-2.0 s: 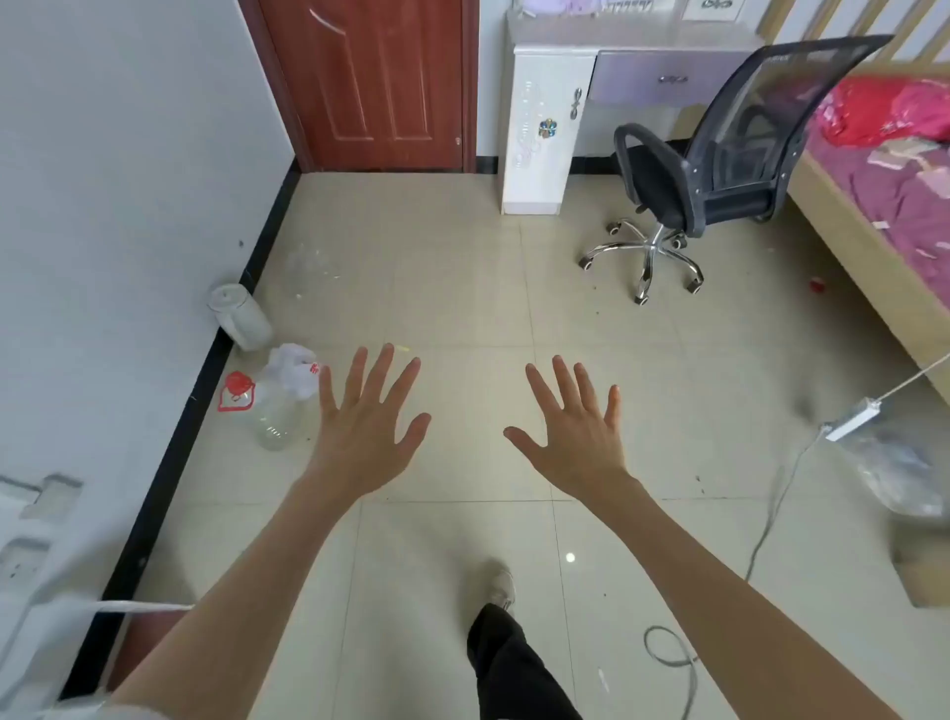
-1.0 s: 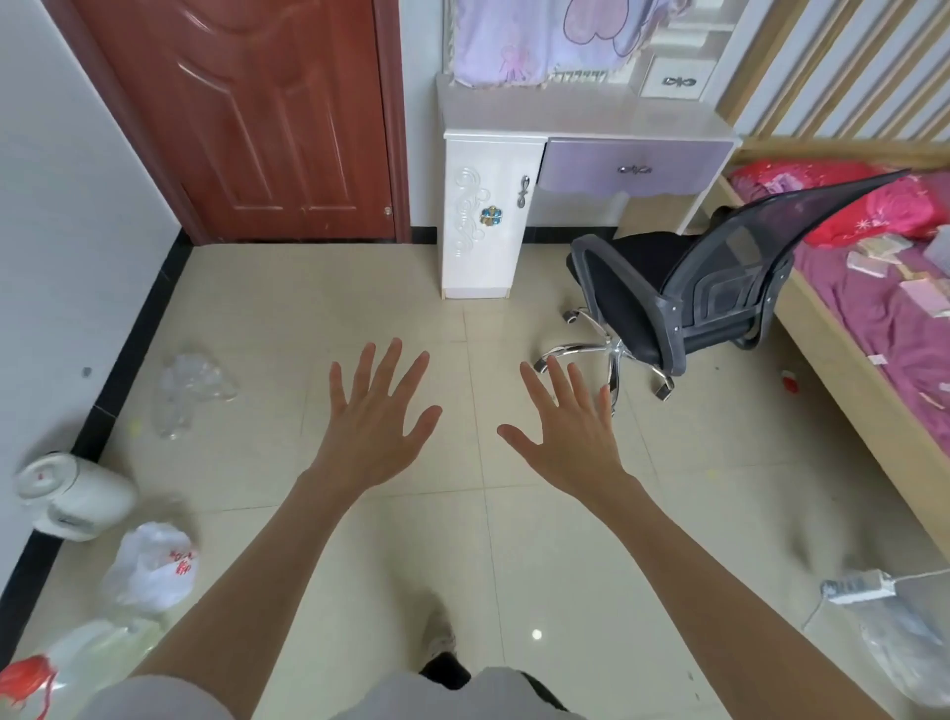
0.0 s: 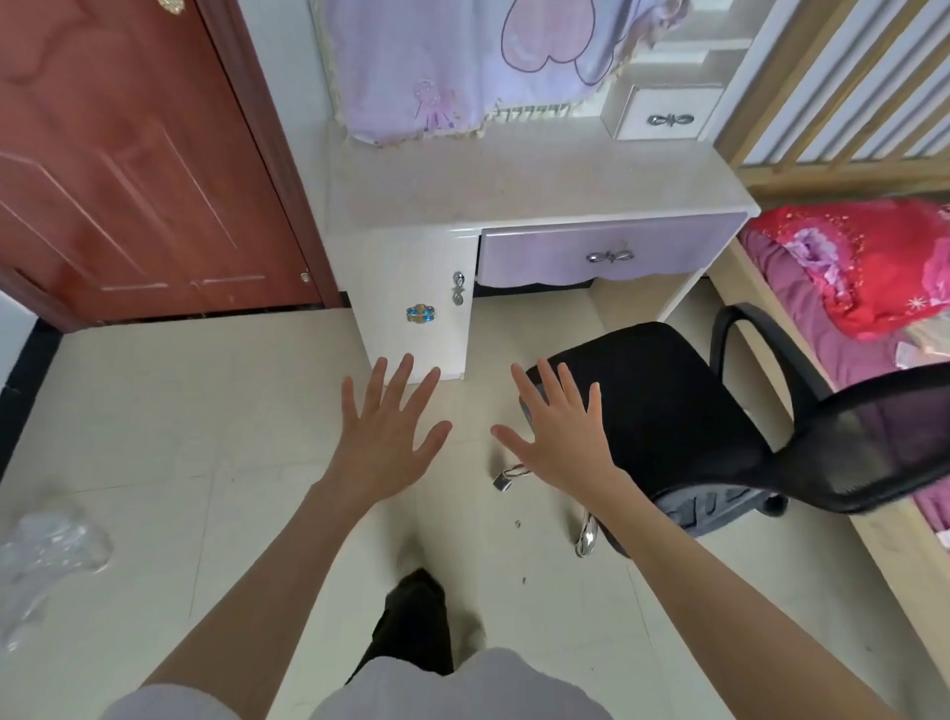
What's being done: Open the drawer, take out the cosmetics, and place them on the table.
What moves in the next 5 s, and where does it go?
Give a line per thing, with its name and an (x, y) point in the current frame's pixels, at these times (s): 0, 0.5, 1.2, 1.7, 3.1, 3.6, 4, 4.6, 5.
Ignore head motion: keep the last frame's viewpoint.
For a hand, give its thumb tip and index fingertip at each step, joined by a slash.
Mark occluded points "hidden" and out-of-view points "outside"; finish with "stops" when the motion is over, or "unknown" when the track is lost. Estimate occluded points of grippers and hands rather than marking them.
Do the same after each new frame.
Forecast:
lilac-fronted desk drawer: (609, 252) (609, 252) (609, 252) (630, 236) (612, 285) (611, 272) (609, 290) stops
square brown foundation bottle with black cap: hidden hidden hidden hidden (557, 232) (557, 232) (550, 260) (558, 266) (537, 202)
pink rounded compact: hidden hidden hidden hidden (587, 266) (587, 266) (584, 275) (592, 271) (574, 214)
left hand: (451, 421)/(433, 365) (456, 211)/(455, 187) (538, 212)/(536, 204) (538, 213)/(537, 204) (533, 227)/(532, 218) (535, 249)/(539, 238) (537, 275)/(535, 260) (543, 277)/(542, 264) (533, 218)/(531, 201)
right hand: (494, 418)/(517, 357) (492, 237)/(515, 203) (588, 242)/(595, 249) (625, 234)/(600, 244) (642, 278)/(609, 298) (620, 278)/(609, 287) (591, 272)/(601, 268) (593, 260)/(604, 264) (580, 207)/(578, 208)

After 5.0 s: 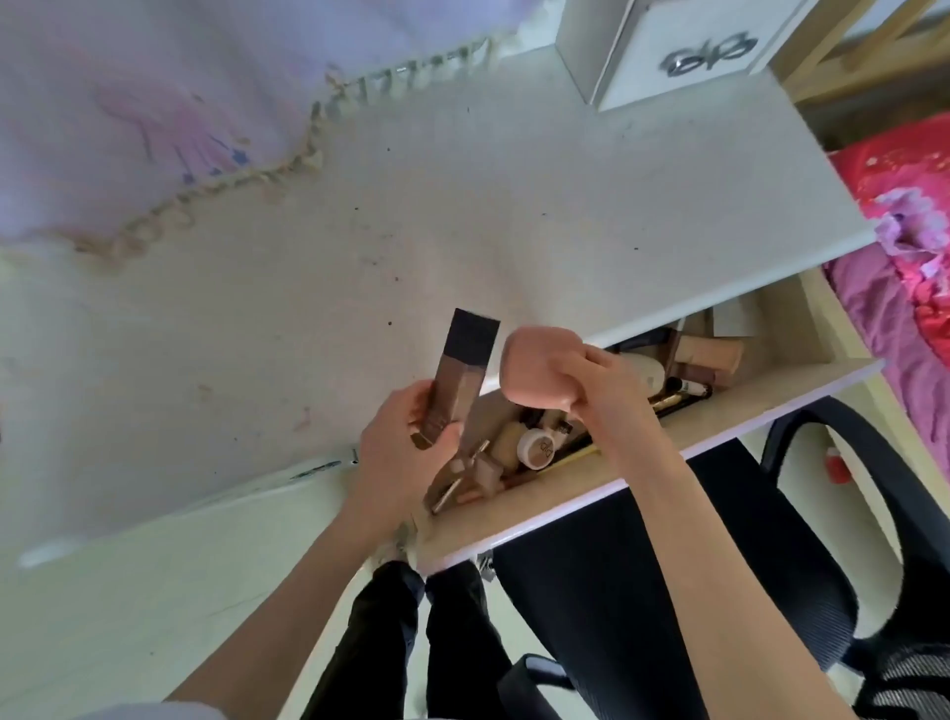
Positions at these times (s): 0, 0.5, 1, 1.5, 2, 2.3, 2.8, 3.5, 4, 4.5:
square brown foundation bottle with black cap: (459, 374) (108, 288) (136, 199) (179, 183) stops
pink rounded compact: (540, 367) (263, 278) (222, 191) (230, 161) stops
eyeshadow palette: (435, 451) (435, 451) (435, 451) (435, 451) (435, 451) (435, 451) (431, 439) (417, 399) (271, 250) (270, 224)
small round white jar: (536, 448) (536, 448) (536, 448) (536, 448) (534, 445) (533, 443) (522, 445) (512, 364) (339, 234) (330, 210)
left hand: (458, 423)/(447, 385) (126, 325)/(102, 307) (152, 232)/(119, 214) (172, 209)/(160, 187) (370, 423)/(379, 389) (457, 491)/(469, 458) (446, 492)/(450, 459) (405, 372)/(395, 349) (242, 236)/(217, 218) (266, 260)/(244, 213)
right hand: (552, 361)/(546, 351) (254, 268)/(281, 254) (231, 183)/(246, 166) (250, 180)/(254, 156) (438, 374)/(442, 344) (541, 435)/(543, 416) (519, 461)/(514, 406) (476, 370)/(504, 314) (332, 256)/(333, 225) (333, 232)/(346, 167)

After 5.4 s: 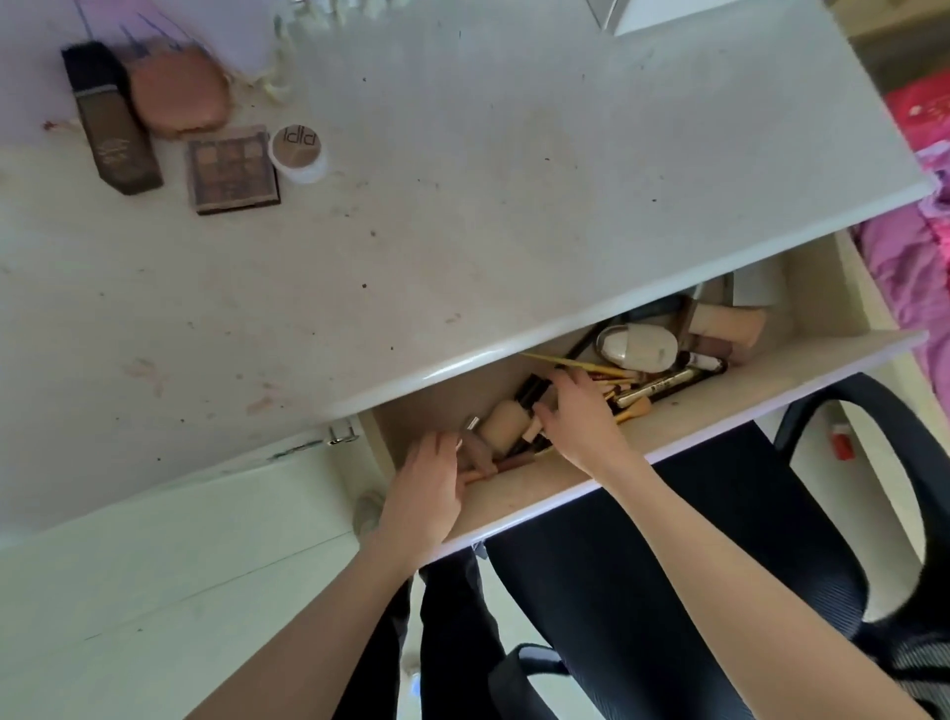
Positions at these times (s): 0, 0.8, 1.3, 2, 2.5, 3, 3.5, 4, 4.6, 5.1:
small clear square makeup case: (475, 453) (466, 452) (469, 456) (473, 451) (396, 261) (370, 117) (341, 69) (327, 83) stops
beige foundation bottle with black cap: (508, 420) (505, 427) (516, 431) (531, 416) (497, 242) (415, 121) (390, 72) stops
cream concealer stick with black cap: (534, 429) (534, 429) (534, 429) (534, 429) (534, 429) (534, 429) (534, 429) (534, 429) (521, 419) (512, 417)
left hand: (460, 464)/(459, 427) (503, 469)/(464, 430) (471, 447)/(456, 452) (478, 448)/(469, 448) (392, 253)/(390, 234) (341, 97)/(347, 75) (322, 60)/(319, 41) (434, 331)/(446, 303) (495, 458)/(477, 450) (493, 463)/(482, 457)
right hand: (538, 399)/(541, 368) (520, 389)/(525, 382) (531, 410)/(534, 392) (551, 395)/(551, 372) (503, 176)/(496, 161) (389, 33)/(406, 49) (397, 19)/(392, 18) (502, 285)/(506, 258) (527, 411)/(531, 414) (512, 412)/(523, 426)

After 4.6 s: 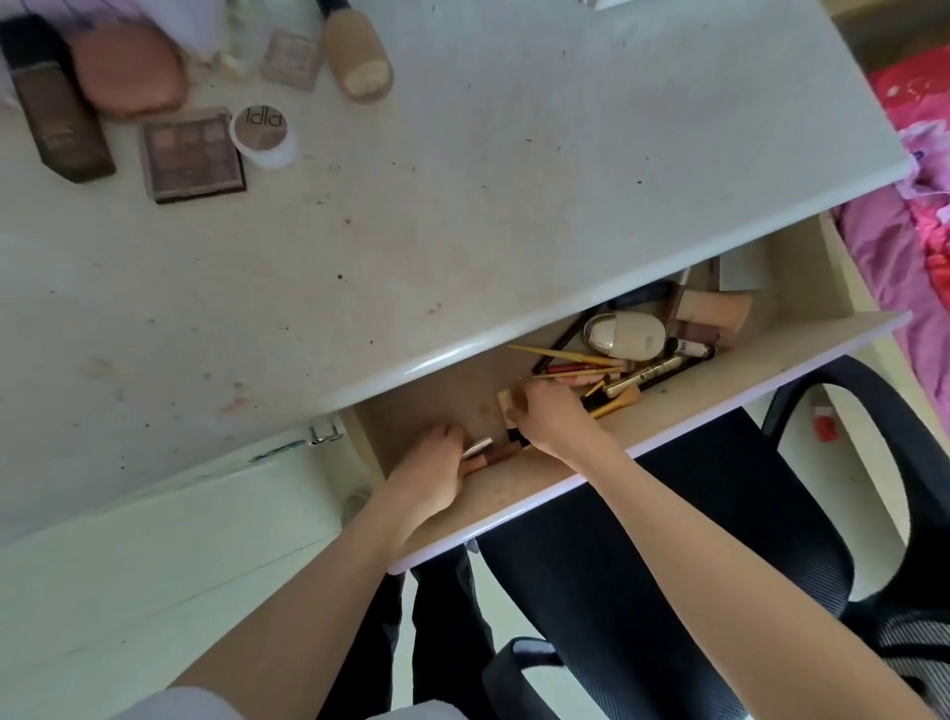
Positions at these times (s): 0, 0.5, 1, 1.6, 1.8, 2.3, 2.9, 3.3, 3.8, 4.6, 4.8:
peach tube and silver pen: (477, 456) (483, 463) (487, 466) (344, 175) (350, 147) (332, 149) stops
cream concealer stick with black cap: (508, 411) (499, 410) (540, 400) (438, 164) (385, 136) (358, 127) stops
yellow brush, black pencil and small labeled tube: (545, 411) (545, 411) (545, 411) (545, 411) (545, 411) (545, 411) (545, 411) (562, 385) (535, 392) (506, 414) (500, 430)
pink tube and thin brush: (579, 379) (579, 379) (579, 379) (579, 379) (579, 379) (579, 379) (579, 379) (577, 395) (560, 415) (530, 427) (535, 410)
left hand: (482, 452)/(463, 444) (481, 457)/(469, 451) (474, 472)/(475, 464) (346, 200)/(358, 189) (340, 141)/(350, 144) (358, 231)/(343, 186) (536, 412)/(561, 388) (564, 383)/(565, 362) (505, 414)/(512, 392) (510, 425)/(498, 422) (509, 432)/(494, 424)
right hand: (513, 403)/(519, 406) (499, 404)/(510, 418) (531, 412)/(520, 391) (421, 160)/(427, 158) (372, 135)/(381, 139) (450, 227)/(438, 209) (609, 385)/(596, 372) (603, 401)/(590, 378) (586, 404)/(572, 391) (548, 430)/(542, 414) (564, 413)/(545, 394)

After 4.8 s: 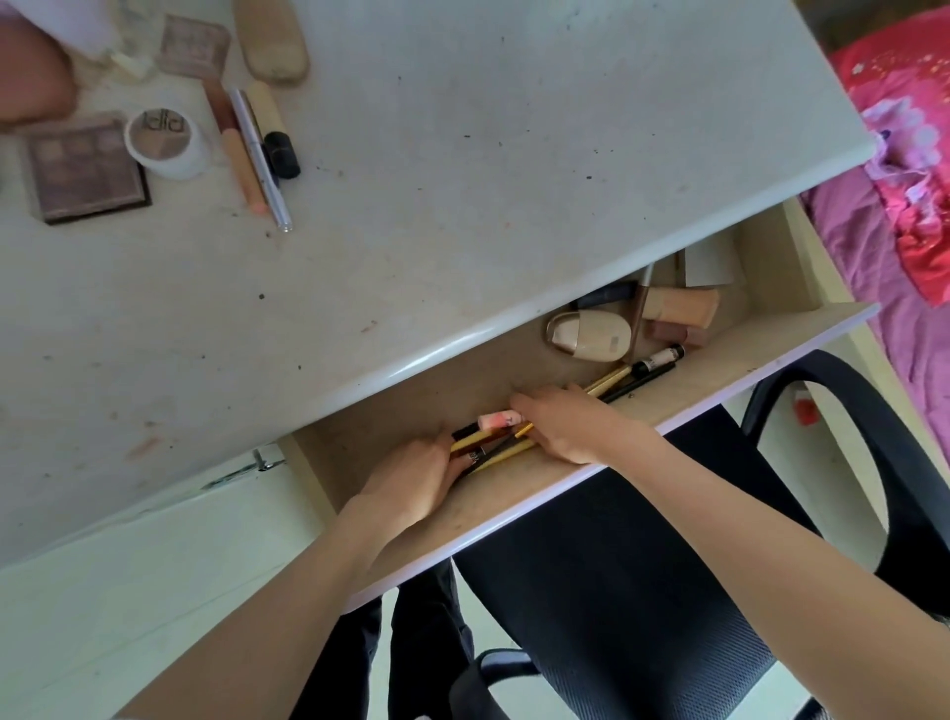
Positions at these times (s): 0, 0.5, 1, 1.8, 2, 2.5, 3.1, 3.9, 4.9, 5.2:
yellow brush, black pencil and small labeled tube: (463, 444) (453, 459) (439, 480) (353, 162) (344, 135) stops
pink tube and thin brush: (500, 420) (520, 389) (519, 372) (371, 97) (365, 106) (425, 93) stops
red pencil, black pencil and yellow brush: (502, 451) (502, 451) (502, 451) (502, 451) (502, 451) (502, 451) (506, 437) (499, 447) (193, 312) (179, 248)
gold tube and long black brush: (607, 383) (607, 383) (607, 383) (607, 383) (607, 383) (587, 387) (561, 391) (547, 415) (321, 267) (241, 235)
left hand: (469, 447)/(456, 438) (458, 468)/(429, 477) (440, 490)/(414, 522) (329, 173)/(329, 192) (318, 171)/(336, 169) (371, 329)/(386, 284) (470, 440)/(476, 428) (492, 461)/(484, 461) (198, 320)/(216, 314) (155, 270)/(183, 244)
right hand: (527, 424)/(508, 404) (536, 400)/(531, 384) (505, 392)/(511, 404) (372, 128)/(363, 152) (382, 101)/(369, 117) (478, 312)/(466, 265) (568, 395)/(564, 374) (563, 424)/(557, 427) (265, 237)/(262, 234) (192, 181)/(177, 180)

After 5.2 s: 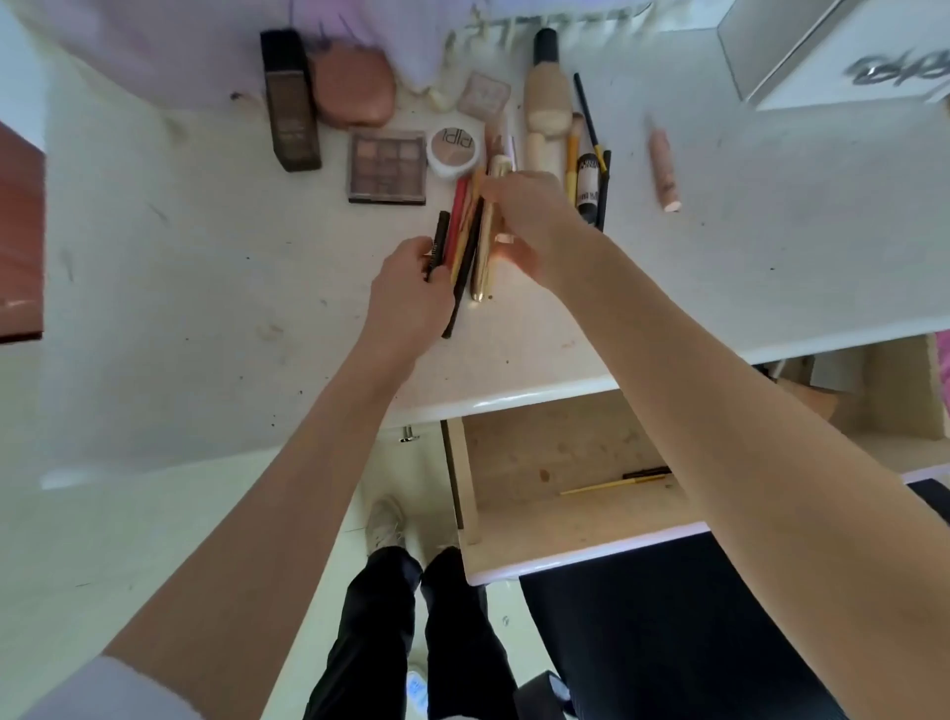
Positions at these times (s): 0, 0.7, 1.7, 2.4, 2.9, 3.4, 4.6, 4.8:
black pencil and thin yellow brush: (620, 481) (620, 481) (652, 476) (630, 473) (444, 283) (383, 253) hidden hidden
small labeled tube with black cap: (774, 443) (774, 443) (758, 449) (741, 450) (596, 309) (503, 237) (535, 262) hidden
left hand: (437, 258)/(462, 244) (542, 427)/(556, 401) (628, 480)/(627, 475) (640, 475)/(623, 488) (442, 307)/(466, 300) (354, 285)/(360, 238) (674, 429)/(698, 390) (687, 429)/(724, 376)
right hand: (481, 199)/(472, 196) (621, 383)/(591, 378) (763, 445)/(758, 434) (726, 424)/(715, 443) (599, 299)/(588, 289) (501, 250)/(515, 231) (748, 436)/(761, 403) (745, 420)/(788, 372)

